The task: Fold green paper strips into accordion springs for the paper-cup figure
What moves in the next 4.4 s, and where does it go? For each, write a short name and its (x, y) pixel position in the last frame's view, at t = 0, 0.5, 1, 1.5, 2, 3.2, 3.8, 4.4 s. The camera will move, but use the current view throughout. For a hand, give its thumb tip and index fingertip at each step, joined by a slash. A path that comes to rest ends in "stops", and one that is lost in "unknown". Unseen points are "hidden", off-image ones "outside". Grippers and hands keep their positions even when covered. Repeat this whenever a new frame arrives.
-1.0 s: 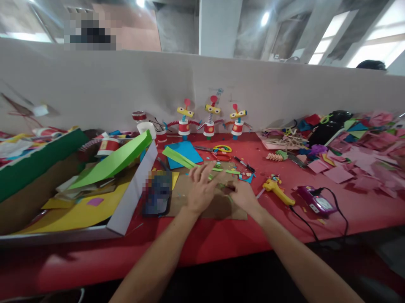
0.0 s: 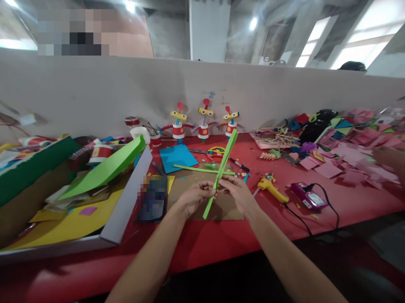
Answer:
green paper strips: (220, 174) (223, 184) (223, 193) (218, 192) (217, 185) (214, 186) stops
left hand: (217, 192)/(216, 186) (219, 203)/(222, 197) (216, 215)/(218, 208) (206, 210)/(211, 207) (208, 204)/(215, 188) (212, 187)/(217, 182) (207, 185)/(212, 185) (210, 188)/(215, 184)
right hand: (220, 181)/(217, 180) (227, 177)/(229, 179) (245, 166)/(247, 168) (248, 169)/(251, 168) (249, 171)/(249, 169) (226, 190)/(229, 189) (234, 185)/(234, 183) (232, 185)/(227, 188)

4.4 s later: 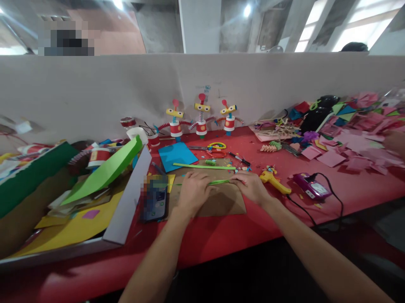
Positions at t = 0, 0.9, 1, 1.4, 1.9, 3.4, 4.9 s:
green paper strips: (213, 182) (204, 176) (204, 175) (199, 186) (196, 196) (194, 200) (193, 201)
yellow hot glue gun: (271, 179) (271, 179) (271, 179) (271, 179) (271, 179) (271, 179) (238, 184)
left hand: (210, 184)/(215, 180) (193, 178)/(198, 175) (189, 177)/(195, 175) (188, 187)/(194, 182) (212, 188)/(214, 186) (212, 191)/(221, 184) (211, 188)/(213, 190)
right hand: (232, 180)/(228, 183) (232, 176)/(227, 176) (231, 177)/(226, 177) (227, 182)/(218, 182) (228, 182)/(221, 182) (234, 183)/(223, 178) (236, 190)/(238, 197)

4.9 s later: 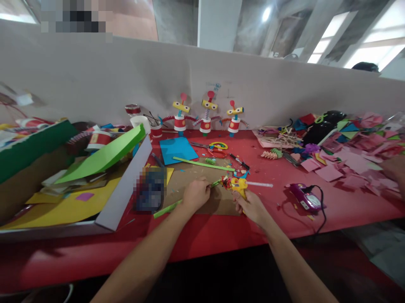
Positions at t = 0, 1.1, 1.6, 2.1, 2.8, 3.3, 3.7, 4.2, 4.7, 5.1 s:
green paper strips: (189, 197) (188, 198) (192, 194) (195, 187) (196, 176) (196, 183) (203, 188) stops
yellow hot glue gun: (238, 185) (237, 184) (267, 178) (264, 184) (264, 184) (264, 184) (264, 184) (270, 181) (227, 196) (222, 194)
left hand: (209, 186)/(210, 188) (210, 186)/(212, 188) (210, 187)/(208, 190) (213, 187)/(214, 187) (201, 178)/(205, 180) (204, 182)/(206, 185) (206, 194)/(204, 180) (191, 198)/(194, 189) (193, 194)/(196, 189) (192, 193)/(196, 191)
right hand: (233, 191)/(234, 198) (233, 190)/(236, 198) (265, 183)/(271, 182) (224, 185)/(217, 182) (239, 175)/(233, 174) (225, 175)/(220, 176) (257, 182)/(255, 170) (271, 188)/(270, 182) (222, 197)/(222, 205) (217, 195)/(219, 207)

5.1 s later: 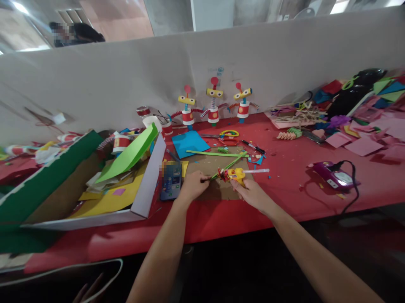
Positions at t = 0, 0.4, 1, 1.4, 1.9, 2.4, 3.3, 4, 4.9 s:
green paper strips: (217, 175) (217, 175) (219, 173) (220, 174) (214, 175) (241, 141) (235, 143) (236, 140) (237, 147)
yellow hot glue gun: (236, 175) (237, 173) (246, 165) (231, 176) (272, 161) (285, 171) stops
left hand: (208, 181)/(212, 179) (207, 181)/(212, 179) (209, 181)/(212, 177) (208, 182)/(211, 178) (206, 180)/(210, 181) (216, 161)/(221, 160) (210, 158)/(212, 159) (213, 160)/(217, 160) (218, 159)/(222, 160)
right hand: (232, 180)/(236, 192) (233, 178)/(237, 188) (240, 170)/(244, 176) (227, 181)/(233, 190) (268, 166)/(271, 163) (230, 157)/(228, 151) (234, 144)/(236, 143) (224, 150)/(223, 148) (221, 155)/(219, 153)

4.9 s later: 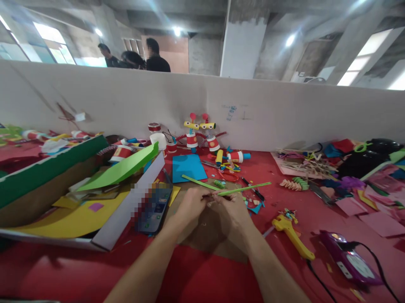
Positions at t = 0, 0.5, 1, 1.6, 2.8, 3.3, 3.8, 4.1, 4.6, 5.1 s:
green paper strips: (235, 191) (228, 188) (204, 158) (236, 179) hidden hidden (236, 197) (253, 195) (249, 195) (252, 196)
paper-cup figure with blue base: (234, 157) (234, 157) (234, 154) (234, 156) (242, 144) (221, 148) (228, 151) (235, 151) (246, 142) (241, 141)
left hand: (211, 198)/(216, 200) (203, 193)/(205, 196) (197, 178)/(198, 179) (201, 186)/(208, 185) unknown
right hand: (215, 195)/(215, 192) (260, 178)/(257, 182) (239, 154)/(235, 153) (240, 159)/(236, 152) (250, 151)/(246, 144) (221, 161)/(218, 148) (228, 160)/(221, 153) (239, 150)/(233, 149) (251, 140)/(248, 141) (246, 142)/(243, 141)

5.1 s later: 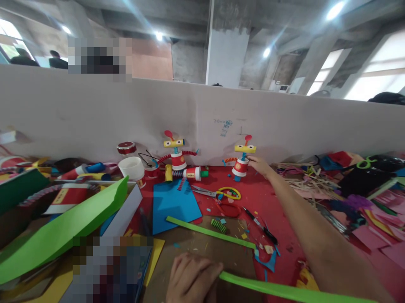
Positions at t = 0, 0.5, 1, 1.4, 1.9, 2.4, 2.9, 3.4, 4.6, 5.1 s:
green paper strips: (289, 289) (297, 295) (297, 295) (296, 290) (287, 284) (293, 287) (291, 286) (291, 287) (285, 282) (291, 293)
paper-cup figure with blue base: (241, 163) (244, 165) (242, 165) (242, 167) (245, 163) (247, 163) (245, 162) (250, 165) hidden (251, 181)
right hand: (246, 162)/(242, 160) (243, 166)/(244, 159) (242, 167)/(243, 158) (243, 164)/(244, 161) (246, 162)/(246, 158) (245, 164)/(247, 159) (245, 165)/(248, 157) (248, 167)/(253, 160) unknown

